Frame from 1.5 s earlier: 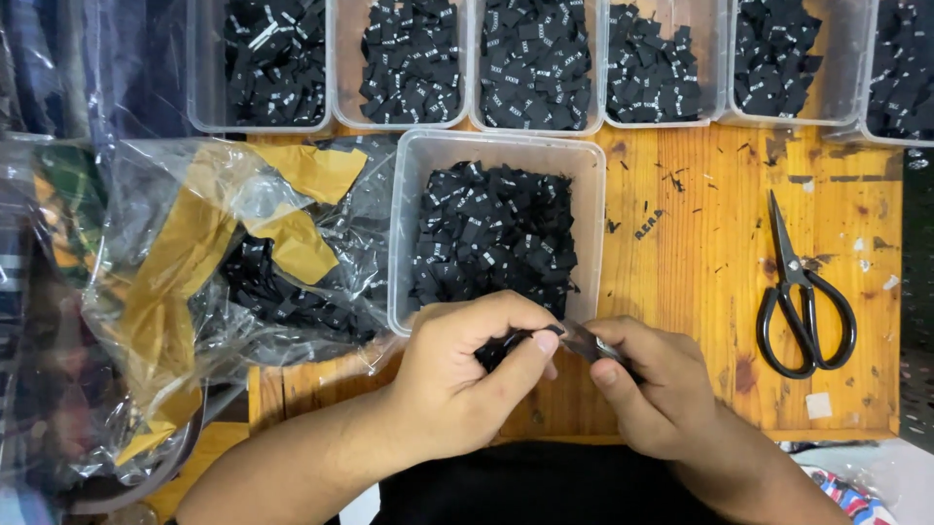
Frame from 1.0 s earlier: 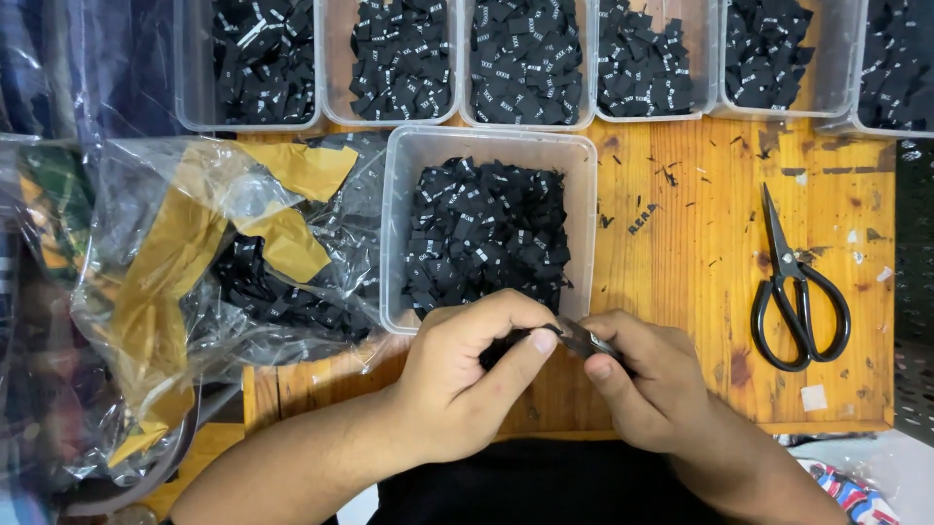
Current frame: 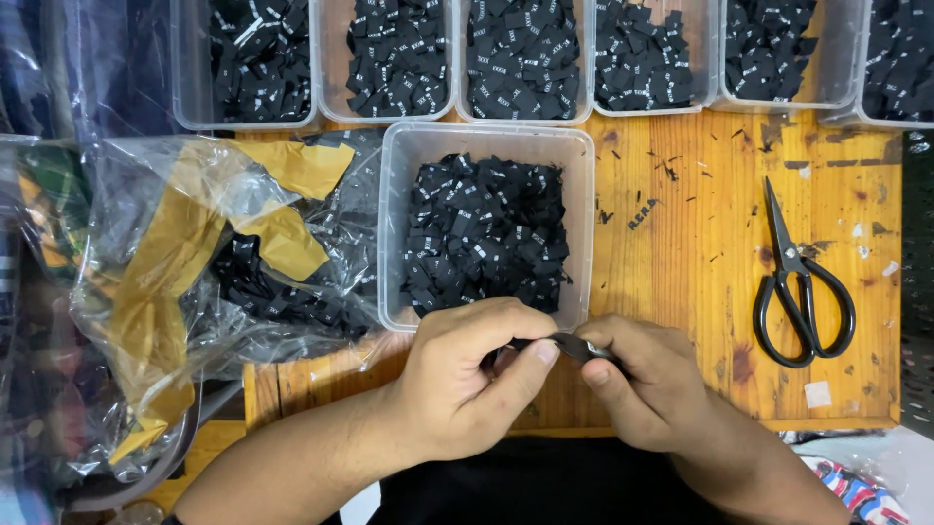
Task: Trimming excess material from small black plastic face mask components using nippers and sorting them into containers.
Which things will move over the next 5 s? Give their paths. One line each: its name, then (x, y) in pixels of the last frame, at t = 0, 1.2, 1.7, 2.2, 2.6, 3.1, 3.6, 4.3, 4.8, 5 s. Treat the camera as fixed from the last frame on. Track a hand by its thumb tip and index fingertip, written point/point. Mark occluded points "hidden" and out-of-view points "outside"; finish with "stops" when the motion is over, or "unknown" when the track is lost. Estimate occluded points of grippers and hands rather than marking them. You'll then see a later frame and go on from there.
small metal thread nippers: (588, 349) (587, 349) (590, 343) (614, 348) (625, 353) (624, 353) (625, 353) (630, 361) (631, 378) (630, 381)
bunch of small black tags: (515, 347) (516, 351) (515, 351) (526, 362) (536, 370) (537, 370) (540, 372) (536, 370) (527, 375) (520, 375)
left hand: (549, 342)/(560, 345) (552, 346)/(562, 351) (554, 347)/(557, 354) (573, 361)/(572, 363) (570, 371)/(573, 370) (569, 369)/(575, 368) (571, 370)/(583, 362) (582, 374)/(587, 354) (579, 371)/(571, 375) (576, 369)/(577, 374)
right hand: (589, 370)/(570, 363) (587, 364)/(569, 358) (591, 360)/(573, 355) (577, 380)/(581, 349) (577, 366)/(591, 359) (578, 363)/(593, 357) (576, 368)/(587, 346) (594, 365)/(594, 354) (587, 373)/(599, 367) (581, 373)/(594, 364)

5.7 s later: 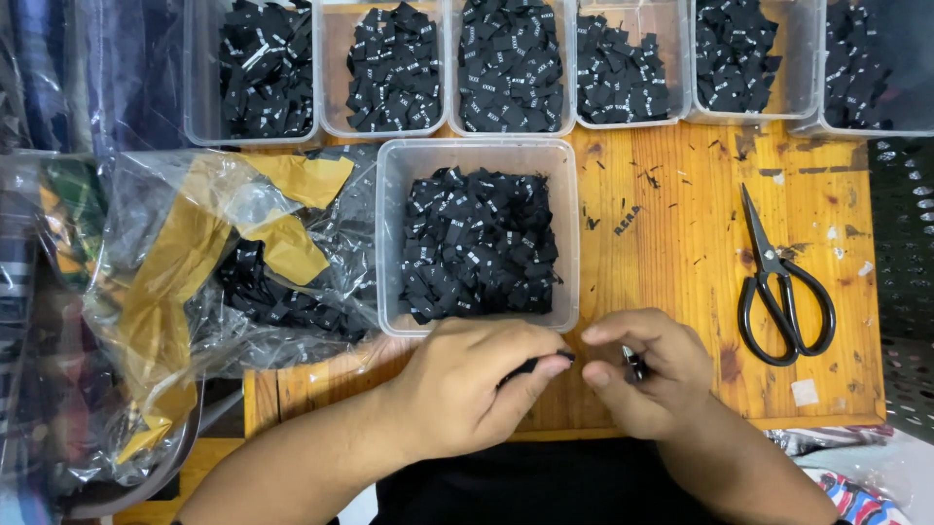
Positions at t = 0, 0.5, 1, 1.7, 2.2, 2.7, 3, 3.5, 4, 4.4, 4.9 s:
small metal thread nippers: (632, 362) (629, 361) (629, 361) (625, 357) (611, 352) (602, 349) (602, 350) (608, 357) (592, 330) (582, 336) (604, 329)
bunch of small black tags: (530, 363) (539, 374) (536, 377) (546, 371) (527, 358) (529, 355) (529, 356) (520, 339) (498, 335) (494, 329) (503, 343)
left hand: (560, 362)/(562, 357) (555, 358)/(553, 359) (564, 363)/(561, 363) (564, 373)/(550, 379) (541, 358)/(522, 372) (544, 354)/(529, 368) (542, 356)/(524, 373) (535, 340)/(527, 356) (530, 330)/(523, 351) (528, 324)/(521, 347) (536, 338)/(518, 364)
right hand: (589, 365)/(590, 335) (576, 367)/(579, 346) (579, 368)/(576, 354) (583, 364)/(581, 349) (586, 367)/(572, 339) (571, 367)/(562, 340) (571, 369)/(561, 341) (580, 376)/(563, 344) (601, 347)/(563, 324) (591, 351)/(553, 326) (577, 342)/(566, 327)

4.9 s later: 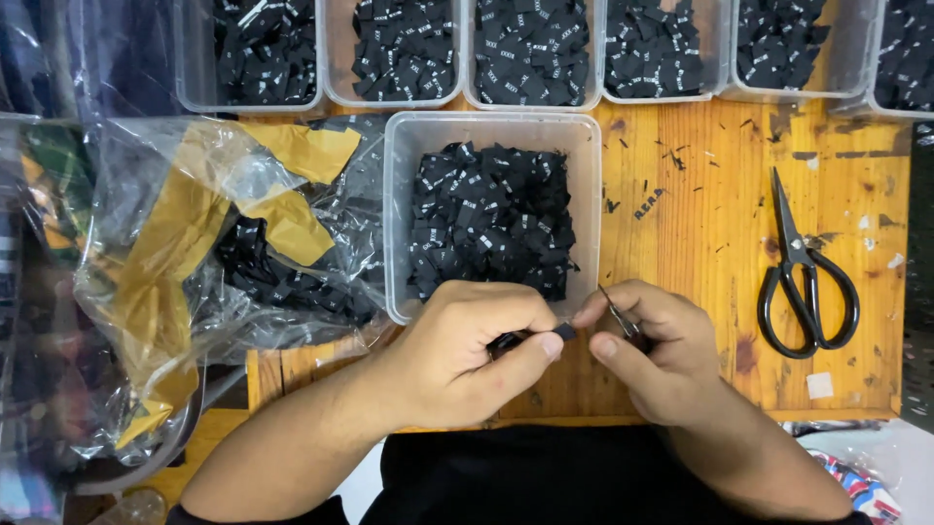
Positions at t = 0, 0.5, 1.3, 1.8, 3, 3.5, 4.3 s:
small metal thread nippers: (625, 322) (625, 332) (627, 329) (592, 341) (591, 349) stops
bunch of small black tags: (522, 338) (542, 351) (524, 347) (505, 337) (505, 345) stops
left hand: (560, 334)/(538, 361) (566, 353)/(523, 375) (568, 340)/(570, 350) (540, 330)/(547, 343) (548, 338)/(555, 358) (552, 337)/(550, 366) (552, 339)/(554, 371)
right hand: (595, 335)/(583, 318) (589, 352)/(584, 344) (627, 355)/(589, 331) (605, 362)/(564, 348) (596, 370)/(567, 352) (593, 377)/(570, 351) (592, 377)/(572, 357)

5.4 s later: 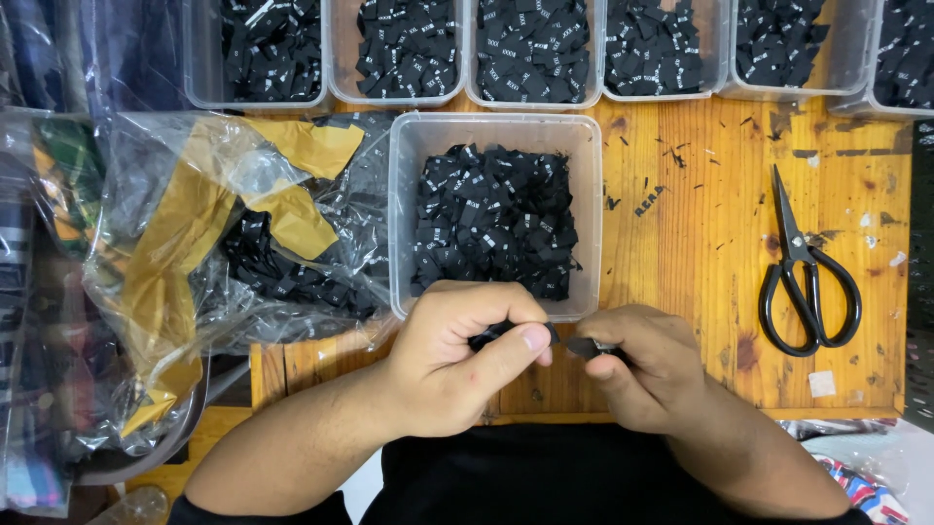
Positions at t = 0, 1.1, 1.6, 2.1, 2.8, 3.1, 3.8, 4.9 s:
bunch of small black tags: (501, 334) (512, 336) (518, 337) (518, 339) (519, 339) (518, 341) (519, 343) (525, 352)
left hand: (544, 326)/(547, 359) (551, 324)/(550, 339) (559, 330)/(558, 330) (559, 332)/(561, 327) (561, 334)/(563, 325) (557, 334)/(559, 329) (562, 336)/(563, 330) (572, 348)/(567, 347)
right hand: (593, 365)/(578, 354) (594, 355)/(568, 332) (590, 358)/(570, 339) (589, 356)/(567, 334) (593, 355)/(571, 333) stops

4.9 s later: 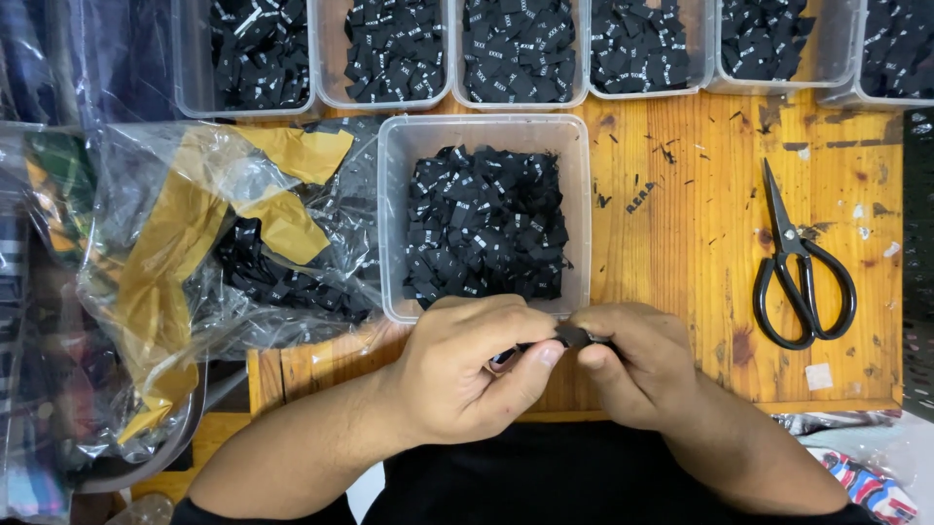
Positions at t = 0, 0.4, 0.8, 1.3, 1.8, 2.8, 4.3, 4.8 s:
small metal thread nippers: (585, 338) (591, 340) (597, 325) (586, 334) (586, 335) (601, 316) (608, 305) (614, 300)
bunch of small black tags: (511, 351) (510, 349) (507, 345) (505, 344) (506, 344) (445, 298) (469, 270) (468, 278)
left hand: (557, 346)/(553, 345) (551, 341)/(558, 339) (548, 338)/(555, 335) (548, 335)/(551, 327) (549, 336)/(551, 330) (493, 287)/(512, 284) (487, 271)/(528, 232) (497, 269)/(506, 270)
right hand: (585, 357)/(565, 336) (592, 358)/(570, 338) (612, 345)/(574, 332) (586, 356)/(563, 333) (586, 352)/(562, 338) (610, 336)/(577, 324) (615, 320)/(585, 302) (616, 312)/(587, 296)

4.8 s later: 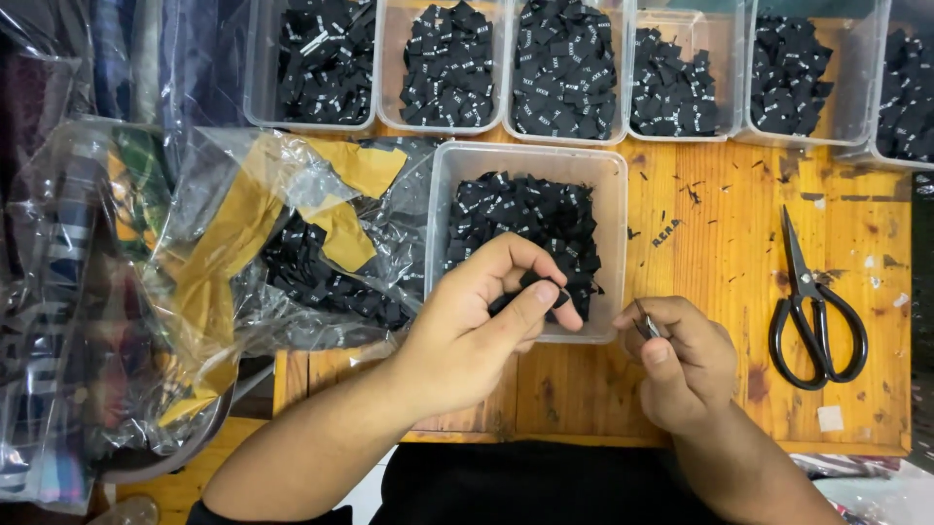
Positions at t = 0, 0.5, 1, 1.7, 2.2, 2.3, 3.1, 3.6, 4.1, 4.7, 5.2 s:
small metal thread nippers: (649, 328) (652, 331) (657, 327) (631, 290) (639, 297) (653, 282) (623, 317) (584, 317) (586, 320) stops
bunch of small black tags: (520, 296) (511, 292) (510, 301) (498, 297) (548, 310) (555, 303) (501, 304) (491, 315) stops
left hand: (550, 290)/(556, 291) (549, 290)/(539, 293) (557, 308)/(570, 305) (537, 284)/(536, 299) (548, 294)/(551, 321) (524, 271)/(545, 295) (549, 297)/(552, 283) (541, 304)/(541, 296) (542, 307)/(543, 302) (541, 309)/(542, 304) (541, 311)/(539, 310)
right hand: (653, 340)/(621, 323) (655, 343)/(623, 326) (662, 343)/(629, 325) (592, 306)/(585, 284) (597, 306)/(595, 307) (613, 297)/(608, 298) (607, 336)/(578, 299) (581, 341)/(566, 299) (580, 344)/(565, 306) (578, 344)/(562, 311) (576, 347)/(556, 312)

